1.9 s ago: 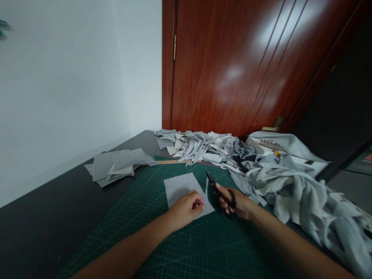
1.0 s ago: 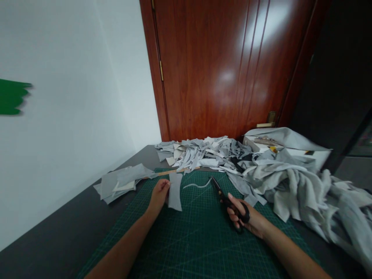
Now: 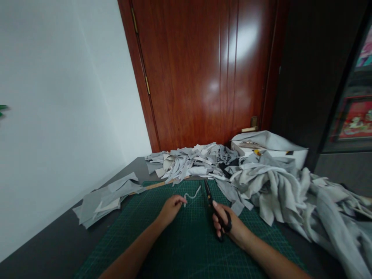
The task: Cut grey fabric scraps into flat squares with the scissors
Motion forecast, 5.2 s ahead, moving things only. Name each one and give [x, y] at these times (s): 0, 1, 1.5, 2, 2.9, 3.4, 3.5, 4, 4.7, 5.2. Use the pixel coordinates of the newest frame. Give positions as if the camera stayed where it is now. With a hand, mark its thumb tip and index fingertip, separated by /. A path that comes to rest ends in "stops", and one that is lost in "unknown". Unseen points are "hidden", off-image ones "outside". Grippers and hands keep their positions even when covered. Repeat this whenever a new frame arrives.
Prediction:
black tailor's scissors: [213, 209] [256, 188] [262, 185] [260, 188] [238, 195] [238, 196] [240, 193] [235, 195] [227, 193] [230, 195]
large grey fabric piece: hidden hidden [231, 172] [218, 157] [194, 199] [196, 202] [194, 203] [190, 210] [197, 214] [218, 234]
left hand: [180, 202]/[185, 202] [211, 178]/[216, 174] [229, 171]/[231, 168] [207, 142]/[206, 144] [182, 185]/[181, 187] [181, 200]/[183, 200] [178, 196]/[177, 197] [174, 195]/[175, 194] [182, 193]/[182, 195] [204, 217]/[205, 209]
right hand: [213, 200]/[214, 215] [229, 191]/[224, 190] [233, 188]/[228, 188] [230, 191]/[226, 189] [222, 200]/[221, 201] [232, 197]/[236, 189] [235, 196]/[239, 185] [245, 205]/[242, 194] [237, 206]/[232, 193] [228, 207]/[225, 212]

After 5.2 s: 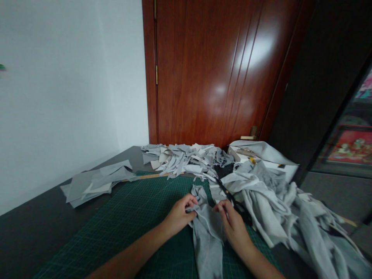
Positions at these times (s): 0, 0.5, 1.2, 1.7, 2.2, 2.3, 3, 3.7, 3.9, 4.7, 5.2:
black tailor's scissors: [231, 198] [231, 198] [231, 198] [231, 198] [231, 198] [231, 198] [231, 198] [231, 198] [231, 198] [235, 189] [236, 192]
large grey fabric piece: [206, 231] [207, 230] [197, 225] [182, 222] [177, 213] [178, 215] [173, 218] [168, 215] [166, 211] [158, 192] [159, 192]
left hand: [194, 213]/[196, 206] [186, 216]/[197, 206] [157, 179]/[157, 188] [127, 158]/[131, 166] [165, 168]/[161, 160] [172, 187]/[174, 179] [173, 217]/[176, 206] [194, 215]/[198, 203] [194, 204]/[195, 193] [180, 183]/[181, 177] [184, 199]/[184, 188]
right hand: [219, 206]/[216, 212] [218, 209]/[217, 213] [223, 203]/[218, 206] [213, 229]/[206, 233] [236, 194]/[235, 187] [235, 193]/[235, 188] [228, 205]/[223, 197] [233, 206]/[233, 205] [232, 206]/[232, 204] [238, 212]/[235, 198] [231, 204]/[234, 196]

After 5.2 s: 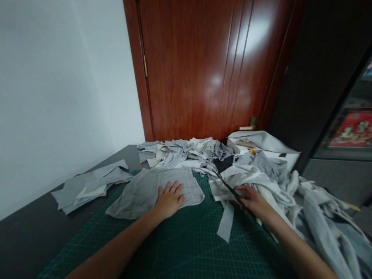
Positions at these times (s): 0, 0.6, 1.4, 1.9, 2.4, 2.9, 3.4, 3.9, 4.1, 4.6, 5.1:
black tailor's scissors: [235, 195] [210, 224] [208, 224] [200, 232] [191, 238] [184, 241] [185, 239] [167, 238] [158, 243] [154, 248] [163, 250]
left hand: [183, 196]/[182, 185] [180, 185]/[178, 179] [181, 193]/[184, 195] [179, 195]/[185, 195] [180, 194]/[185, 193] [182, 195]/[184, 196] [185, 198]/[188, 199] [191, 210]/[191, 204] [192, 207]/[195, 208] stops
right hand: [232, 198]/[234, 190] [213, 222]/[213, 220] [208, 216]/[204, 224] [207, 223]/[206, 232] [211, 213]/[197, 249] [210, 211]/[212, 247] [210, 213]/[210, 244] [214, 218]/[216, 247] [216, 223]/[219, 249] [213, 225]/[218, 250] [208, 228]/[214, 256]

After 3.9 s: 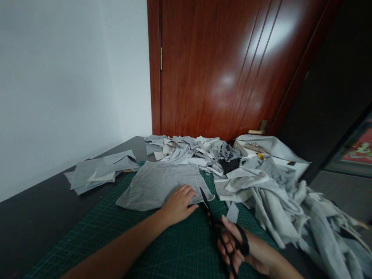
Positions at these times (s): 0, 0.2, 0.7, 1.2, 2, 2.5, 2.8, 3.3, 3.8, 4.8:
black tailor's scissors: [215, 223] [218, 226] [217, 227] [215, 230] [215, 231] [215, 231] [215, 231] [216, 227] [213, 222] [213, 218]
left hand: [196, 206]/[196, 200] [197, 202]/[200, 204] [199, 202]/[200, 204] [198, 202]/[199, 205] [198, 202]/[199, 206] [197, 202]/[199, 206] [197, 201]/[199, 205] [196, 204]/[200, 207] stops
right hand: [222, 216]/[221, 244] [224, 220]/[224, 245] [222, 222]/[223, 247] [216, 224]/[218, 252] [214, 229]/[217, 248] [216, 229]/[216, 243] [219, 225]/[221, 253] [220, 219]/[219, 243] [217, 209]/[214, 237] [215, 208]/[216, 231]

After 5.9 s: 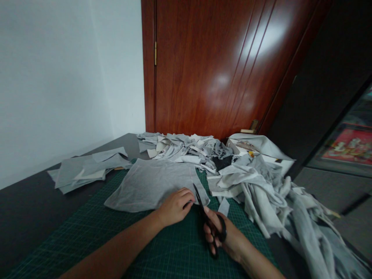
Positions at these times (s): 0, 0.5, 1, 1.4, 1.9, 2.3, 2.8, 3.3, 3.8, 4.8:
black tailor's scissors: [205, 215] [206, 216] [207, 215] [207, 215] [208, 213] [207, 212] [207, 212] [208, 214] [208, 214] [206, 206]
left hand: [191, 202]/[195, 206] [191, 202]/[195, 205] [191, 205]/[195, 208] [191, 205]/[196, 209] [193, 209]/[198, 212] stops
right hand: [207, 204]/[205, 230] [207, 206]/[207, 227] [211, 203]/[206, 228] [214, 202]/[209, 230] [211, 200]/[205, 226] [210, 200]/[206, 223] [211, 202]/[207, 223] [211, 202]/[208, 223] [210, 202]/[208, 225] [208, 194]/[204, 218]

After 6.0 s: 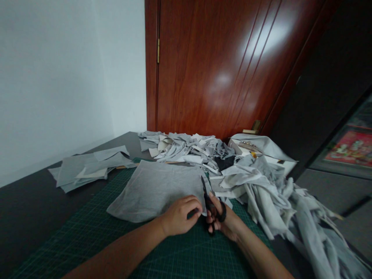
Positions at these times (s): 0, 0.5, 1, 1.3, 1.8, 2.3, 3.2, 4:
black tailor's scissors: [209, 204] [209, 203] [208, 203] [210, 204] [209, 198] [207, 195] [211, 196] [220, 202]
left hand: [198, 213]/[202, 216] [198, 213]/[202, 216] [198, 213]/[202, 216] [197, 211]/[202, 214] [198, 214]/[202, 216] [199, 215]/[203, 217] [199, 217]/[201, 219] [168, 191]/[174, 190]
right hand: [208, 191]/[206, 213] [207, 191]/[207, 213] [208, 191]/[208, 211] [212, 192]/[209, 212] [209, 186]/[207, 206] [207, 184]/[206, 203] [211, 185]/[210, 199] [221, 193]/[217, 206]

